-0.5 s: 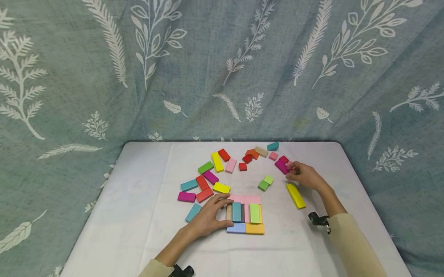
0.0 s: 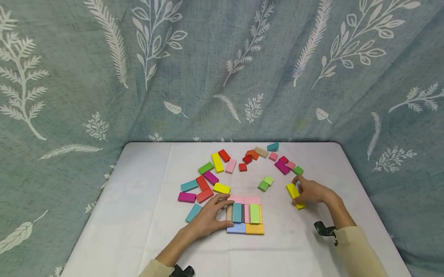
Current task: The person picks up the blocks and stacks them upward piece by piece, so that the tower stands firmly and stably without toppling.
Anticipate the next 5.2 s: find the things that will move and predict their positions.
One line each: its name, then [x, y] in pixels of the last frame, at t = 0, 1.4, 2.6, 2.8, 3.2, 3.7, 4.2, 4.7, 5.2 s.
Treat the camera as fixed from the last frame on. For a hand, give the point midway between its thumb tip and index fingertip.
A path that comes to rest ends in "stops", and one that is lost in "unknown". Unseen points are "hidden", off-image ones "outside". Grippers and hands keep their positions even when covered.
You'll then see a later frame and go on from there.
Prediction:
long yellow block: [296, 195] [246, 208] stops
right hand: [283, 192] [237, 208] [241, 206] [241, 205] [248, 208] [250, 214] stops

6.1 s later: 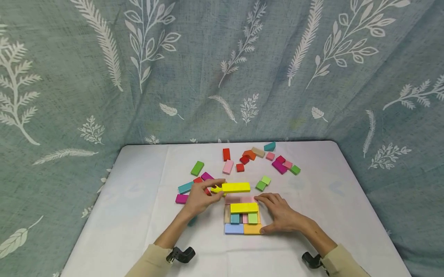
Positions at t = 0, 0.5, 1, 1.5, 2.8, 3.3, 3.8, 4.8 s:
long yellow block: [236, 187] [246, 218] stops
left hand: [216, 187] [226, 215] [226, 219] [229, 212] [224, 213] stops
right hand: [248, 214] [248, 214] [248, 214] [248, 214] [248, 214] [248, 214] [248, 214] [272, 165]

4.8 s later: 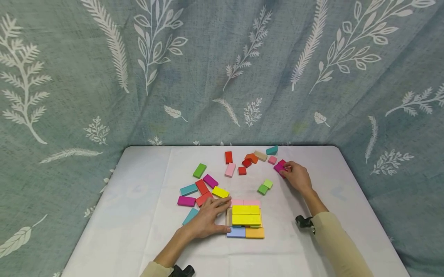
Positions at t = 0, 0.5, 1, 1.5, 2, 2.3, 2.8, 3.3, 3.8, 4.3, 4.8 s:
magenta block: [280, 169] [278, 170] [265, 176] [254, 205] [252, 210] stops
left hand: [224, 214] [224, 215] [224, 214] [224, 215] [224, 215] [224, 214] [224, 215] [224, 215] [224, 214] [218, 195] [215, 194]
right hand: [274, 168] [271, 170] [257, 171] [246, 199] [244, 204] [243, 207] [243, 206] [251, 214] [250, 219] stops

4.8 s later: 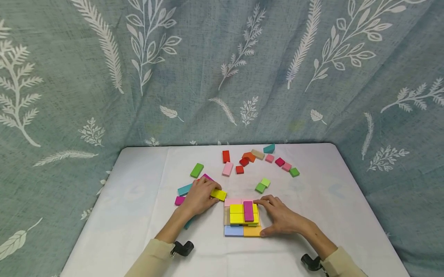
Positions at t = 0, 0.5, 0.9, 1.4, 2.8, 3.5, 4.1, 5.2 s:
short yellow block: [219, 195] [227, 196] [237, 210] [237, 211] [239, 214] stops
magenta block: [207, 178] [207, 178] [207, 178] [207, 178] [207, 178] [212, 181] [243, 199] [245, 204]
left hand: [212, 194] [223, 191] [231, 201] [232, 204] [218, 186] [203, 180] [233, 199] [231, 202]

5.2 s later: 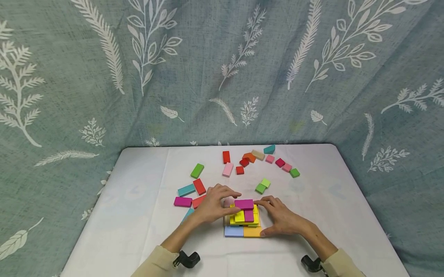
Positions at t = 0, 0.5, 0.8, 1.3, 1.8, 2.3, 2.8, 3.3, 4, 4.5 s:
red block: [199, 186] [199, 186] [199, 187] [209, 183] [243, 207] [245, 215] stops
left hand: [231, 202] [193, 182] [192, 183] [200, 185] [233, 207] [236, 214] [237, 213] [236, 210] [200, 190] [180, 189]

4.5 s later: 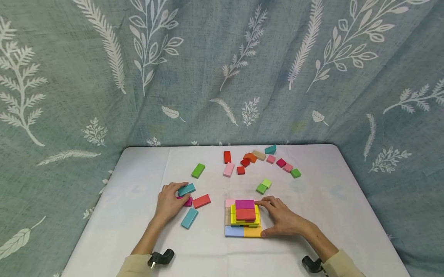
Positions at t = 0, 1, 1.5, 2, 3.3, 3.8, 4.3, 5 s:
teal block: [186, 190] [218, 188] [244, 204] [246, 203] [244, 203] [242, 204] [245, 204] [246, 202]
left hand: [181, 188] [212, 188] [238, 203] [239, 203] [228, 197] [227, 202] [230, 203] [233, 203]

